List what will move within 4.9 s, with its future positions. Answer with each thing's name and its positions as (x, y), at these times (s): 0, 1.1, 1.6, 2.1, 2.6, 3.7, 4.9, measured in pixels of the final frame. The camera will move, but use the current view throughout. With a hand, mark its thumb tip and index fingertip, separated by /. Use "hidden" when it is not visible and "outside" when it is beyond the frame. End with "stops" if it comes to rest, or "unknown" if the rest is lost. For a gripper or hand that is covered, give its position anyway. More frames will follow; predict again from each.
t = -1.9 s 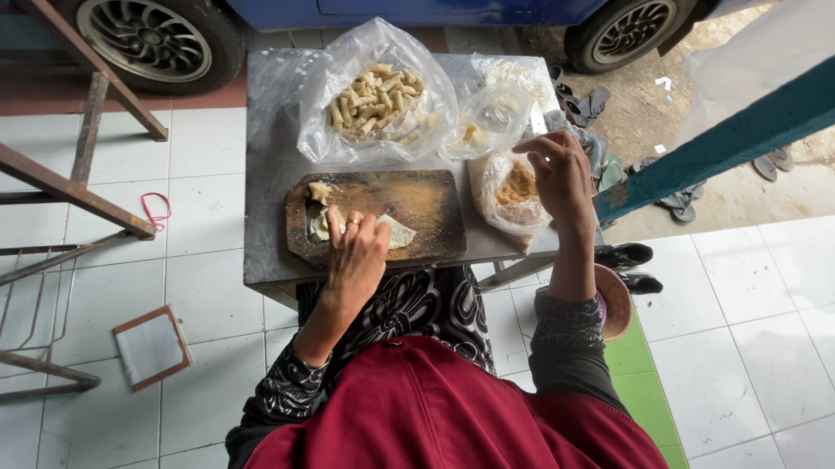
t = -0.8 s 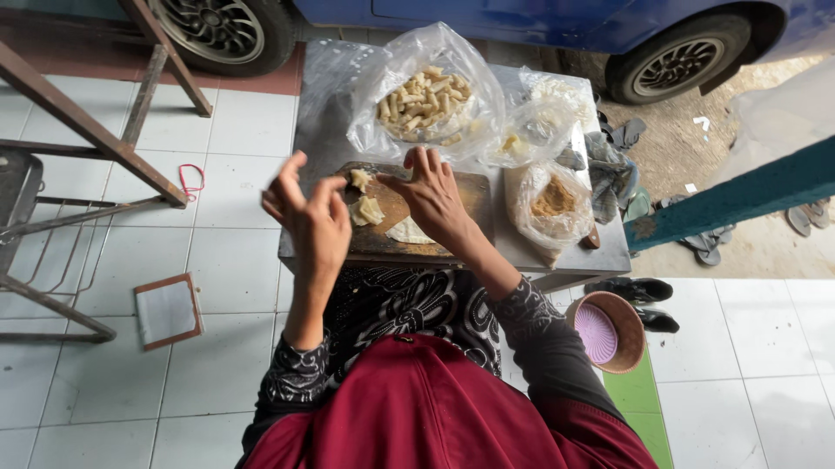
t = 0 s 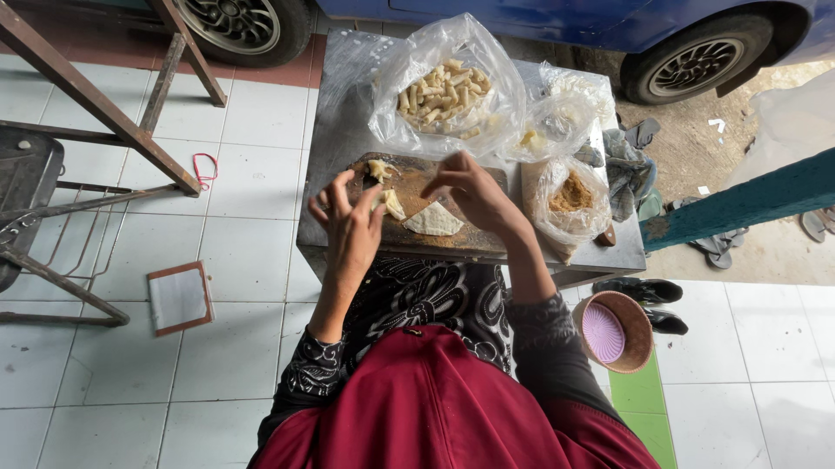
left hand: (385, 207)/(377, 194) (420, 233)/(413, 233) (398, 231)/(391, 227) (408, 228)/(402, 225) (407, 225)/(403, 227) (420, 219)/(422, 210) (428, 220)/(424, 222)
right hand: (451, 187)/(425, 199) (574, 199)/(587, 185) (556, 199)/(561, 183) (482, 202)/(491, 188) (443, 225)/(441, 214) (453, 217)/(463, 198) (441, 226)/(445, 216)

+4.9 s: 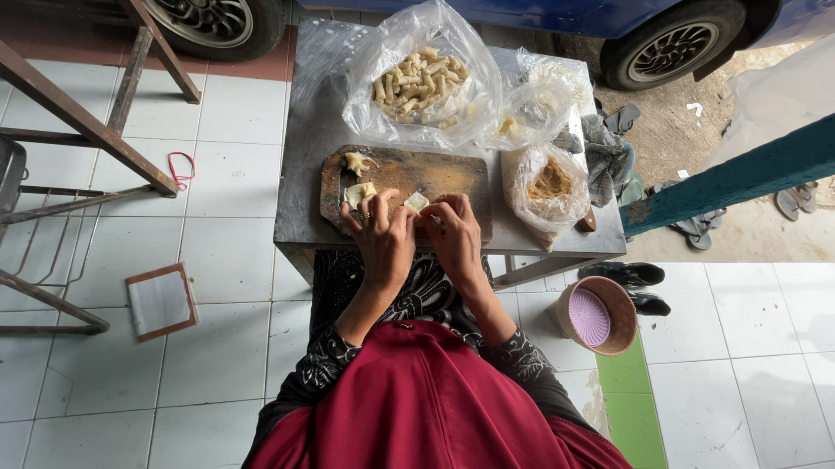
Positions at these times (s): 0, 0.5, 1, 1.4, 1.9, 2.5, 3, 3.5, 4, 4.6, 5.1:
triangular pastry wrapper: (416, 206) (415, 207) (414, 204) (415, 206) (413, 201) (414, 207) (415, 203) (416, 200) (417, 203) (407, 220) (409, 222)
left hand: (411, 213)/(407, 215) (407, 221)/(403, 222) (409, 210)/(400, 212) (409, 222)/(401, 216) (407, 201)/(400, 201) (404, 208)/(399, 211) (407, 194)/(394, 183) (410, 201)/(407, 196) (405, 204)/(399, 200) (401, 219)/(396, 219) (399, 222)/(396, 220)
right hand: (424, 218)/(428, 208) (426, 232)/(420, 217) (420, 217)/(428, 207) (424, 224)/(424, 213) (422, 207)/(425, 201) (426, 214)/(429, 205) (418, 204)/(426, 191) (423, 203)/(423, 198) (418, 214)/(425, 186) (455, 212)/(454, 191) (561, 172)/(539, 164)

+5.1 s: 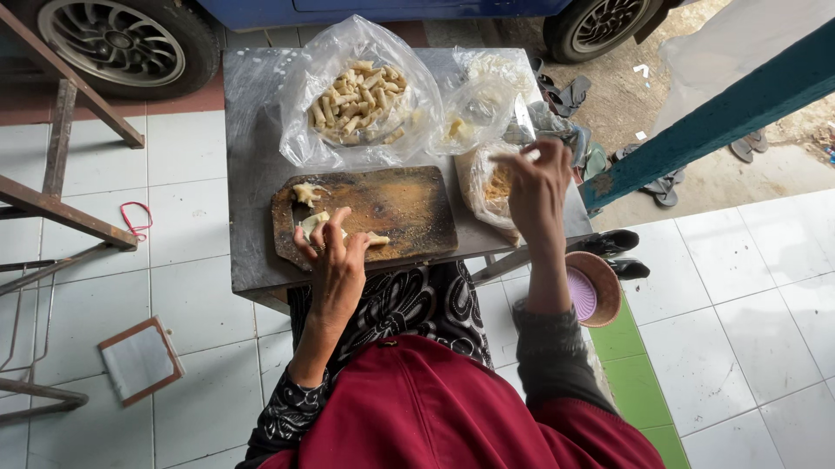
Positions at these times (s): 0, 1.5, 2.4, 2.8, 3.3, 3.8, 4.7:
triangular pastry wrapper: (376, 240) (386, 242) (384, 235) (380, 234) (376, 233) (378, 184) hidden
left hand: (367, 240)/(363, 239) (378, 240)/(371, 245) (373, 232)/(364, 237) (369, 229)/(364, 231) (314, 219)/(311, 216) (327, 225)/(313, 216) (315, 227)/(304, 222)
right hand: (519, 162)/(496, 158) (421, 221)/(381, 234) (390, 244)/(383, 217) (388, 233)/(379, 221) (383, 238)/(369, 209) (390, 186)/(386, 147) (400, 118)/(424, 67)

